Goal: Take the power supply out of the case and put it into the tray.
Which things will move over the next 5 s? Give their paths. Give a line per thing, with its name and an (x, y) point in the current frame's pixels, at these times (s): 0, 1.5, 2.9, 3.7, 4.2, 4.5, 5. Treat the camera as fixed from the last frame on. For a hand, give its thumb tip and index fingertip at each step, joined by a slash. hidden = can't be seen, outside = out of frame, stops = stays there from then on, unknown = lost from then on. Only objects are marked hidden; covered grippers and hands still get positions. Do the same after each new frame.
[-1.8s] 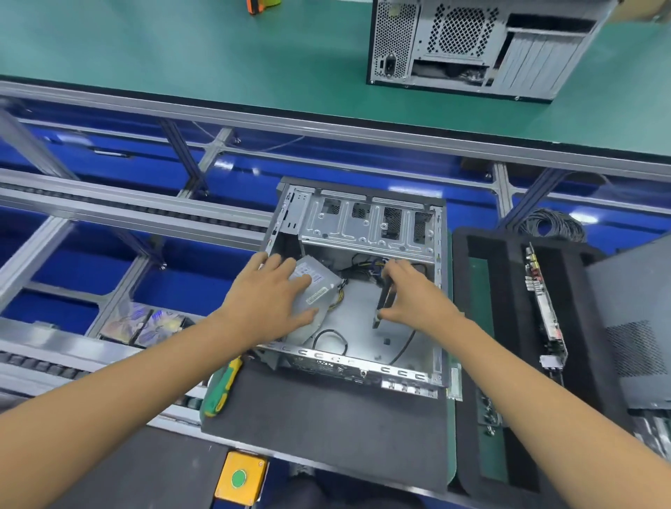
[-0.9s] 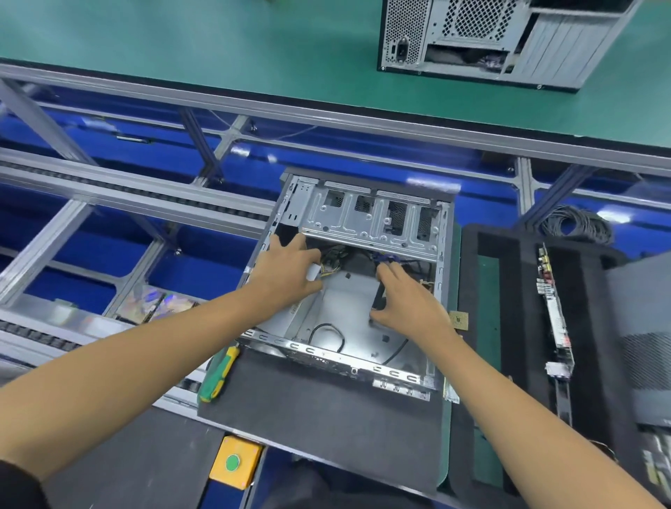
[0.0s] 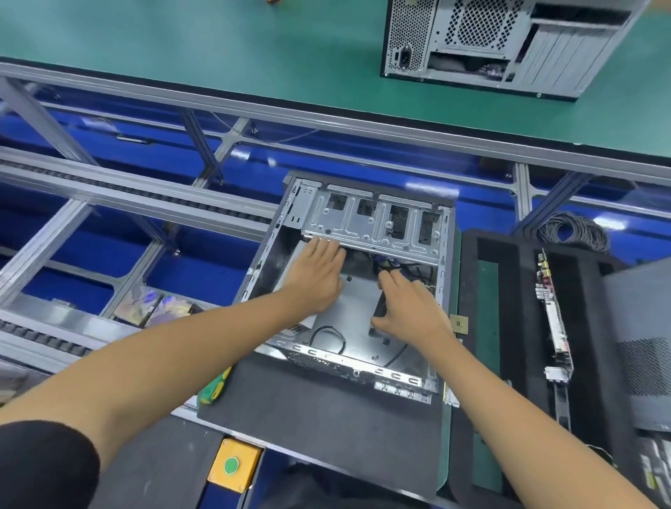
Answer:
grey metal power supply: (296, 285) (300, 312) (298, 299) stops
black-handled cutting pliers: (380, 307) (381, 313) (363, 318) (373, 305) (375, 297) (375, 299) (367, 300)
left hand: (342, 273)/(335, 253) (346, 297)/(328, 289) (348, 288)/(345, 276) (345, 285)/(344, 275) (345, 283)/(349, 269) (357, 286)/(361, 271) (344, 266)/(357, 265)
right hand: (375, 317)/(384, 291) (376, 311)/(384, 284) (378, 322)/(387, 330) (389, 324)/(373, 327) (390, 316)/(394, 326) (390, 320)/(397, 330) (385, 318)/(399, 330)

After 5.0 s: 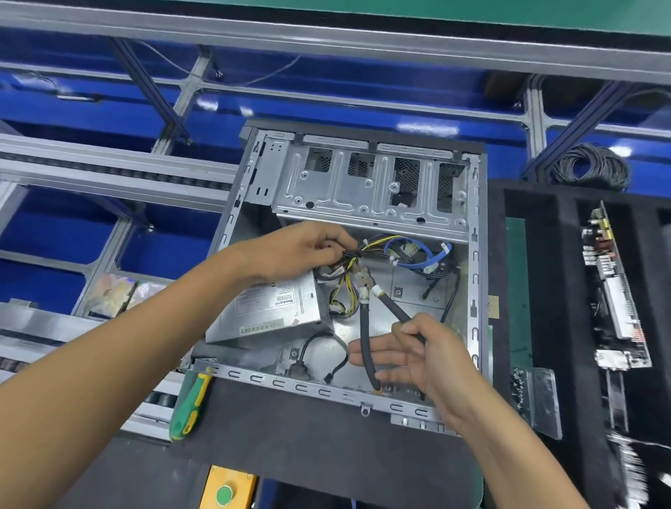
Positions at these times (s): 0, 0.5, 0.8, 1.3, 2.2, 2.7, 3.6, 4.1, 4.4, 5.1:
left hand: (338, 252)/(355, 249) (343, 257)/(357, 251) (355, 251)/(359, 255) (349, 250)/(359, 251) (343, 247)/(355, 251) stops
right hand: (401, 329)/(426, 356) (389, 319)/(409, 338) (383, 313)/(403, 336) (383, 311)/(403, 334) (380, 313)/(401, 341) (380, 308)/(399, 339) (381, 312)/(399, 341) (383, 315)/(403, 341) (384, 313)/(391, 344) (361, 333)/(364, 347)

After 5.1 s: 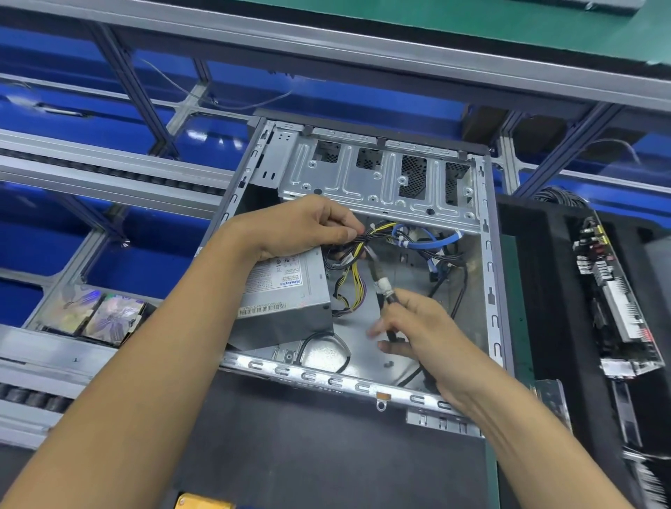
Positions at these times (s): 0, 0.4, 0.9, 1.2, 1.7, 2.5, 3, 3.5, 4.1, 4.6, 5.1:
black-handled cutting pliers: (386, 292) (407, 272) (363, 322) (367, 340) (395, 296) (379, 289) (375, 290) (377, 289) (389, 282) (386, 284) (390, 292)
right hand: (372, 322)/(379, 331) (405, 290)/(380, 279) (346, 350)/(361, 325) (357, 349)/(370, 352) (403, 337)/(379, 298) (401, 336)/(369, 298) (400, 338)/(368, 306) (402, 337)/(368, 306) (416, 318)/(394, 296) (407, 322)/(383, 295) (408, 326)/(360, 307)

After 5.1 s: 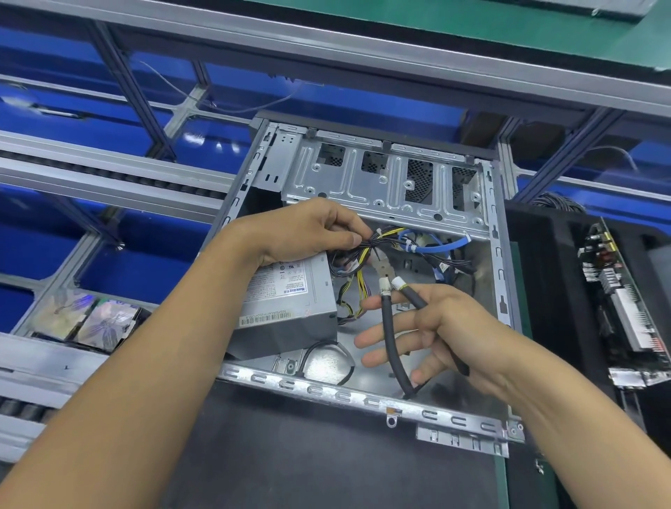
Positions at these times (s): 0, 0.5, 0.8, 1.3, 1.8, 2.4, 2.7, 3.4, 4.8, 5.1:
black-handled cutting pliers: (398, 300) (396, 295) (400, 293) (402, 288) (403, 286) (411, 285) (408, 284) (406, 287) (419, 297) (417, 293)
left hand: (356, 239)/(370, 242) (356, 239)/(369, 240) (356, 239)/(369, 240) (356, 239)/(372, 241) (356, 240)/(371, 240) (362, 245)/(374, 244) (361, 247)/(373, 245) (359, 244)/(373, 241) (376, 244)/(377, 241) (369, 239)/(369, 239)
right hand: (417, 335)/(367, 316) (424, 338)/(360, 309) (429, 331)/(362, 304) (433, 319)/(370, 307) (428, 317)/(391, 308) (446, 314)/(380, 314) (448, 309)/(379, 315) (435, 316)/(384, 315) (454, 327)/(396, 332) (454, 326)/(388, 327)

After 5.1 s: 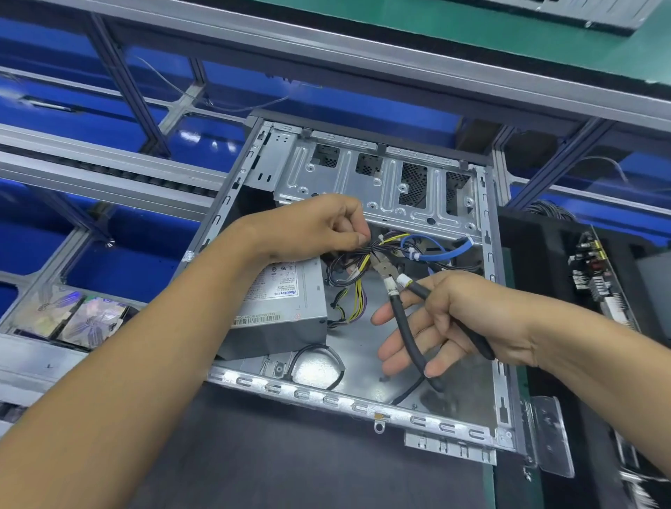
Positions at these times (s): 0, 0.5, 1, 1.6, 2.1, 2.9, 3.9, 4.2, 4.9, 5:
black-handled cutting pliers: (408, 297) (406, 301) (404, 298) (400, 297) (402, 295) (404, 299) (381, 307) (377, 312) (430, 280) (439, 281)
bundle of blue and black cables: (432, 251) (432, 251) (432, 251) (432, 251) (432, 251) (432, 251) (432, 251) (432, 251) (415, 278) (420, 266)
left hand: (361, 242)/(362, 241) (366, 246)/(365, 239) (365, 246)/(362, 241) (365, 245)/(361, 240) (365, 245)/(361, 241) (365, 239)/(358, 238) (345, 192)/(343, 185) (349, 205)/(347, 205) (380, 260)/(382, 267) (389, 248)/(385, 258)
right hand: (445, 331)/(378, 331) (442, 337)/(373, 333) (439, 333)/(370, 326) (432, 328)/(357, 313) (425, 326)/(377, 317) (427, 341)/(381, 324) (376, 309)/(366, 315) (371, 320)/(363, 327) (427, 283)/(411, 292) (438, 279)/(422, 288)

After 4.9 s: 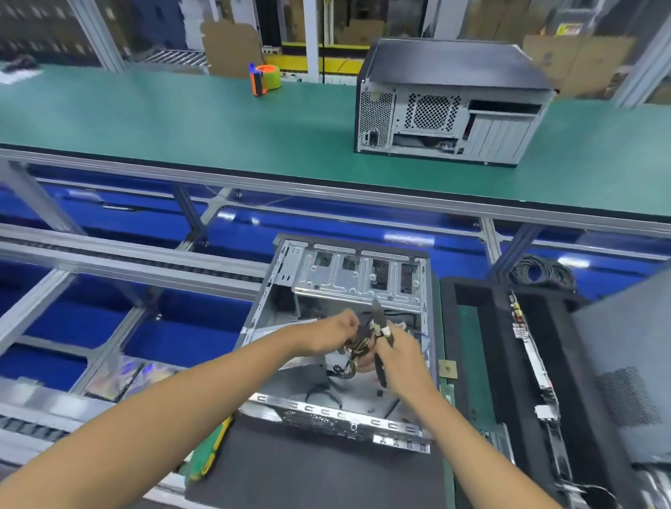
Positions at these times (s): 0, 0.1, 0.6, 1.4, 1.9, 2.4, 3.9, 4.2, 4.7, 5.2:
black-handled cutting pliers: (381, 338) (386, 338) (393, 340) (275, 465) (285, 448) (294, 433) hidden (333, 439) stops
bundle of blue and black cables: (362, 338) (365, 332) (379, 333) (339, 296) (344, 295) (360, 290) (629, 360) (612, 363) (526, 307) (482, 348)
left hand: (354, 327)/(355, 331) (358, 320)/(357, 326) (371, 300)/(369, 312) (315, 259)/(331, 267) (321, 244)/(324, 243) (347, 231)/(347, 228) (510, 422)/(514, 419) (509, 431)/(511, 431) (482, 401)/(483, 401) (487, 432)/(482, 433)
right hand: (380, 340)/(370, 346) (386, 337)/(376, 343) (395, 337)/(380, 338) (292, 482)/(296, 455) (296, 474)/(280, 446) (319, 463)/(294, 440) (627, 378)/(628, 383) (622, 379)/(625, 364) (528, 326)/(534, 310) (496, 362)/(496, 338)

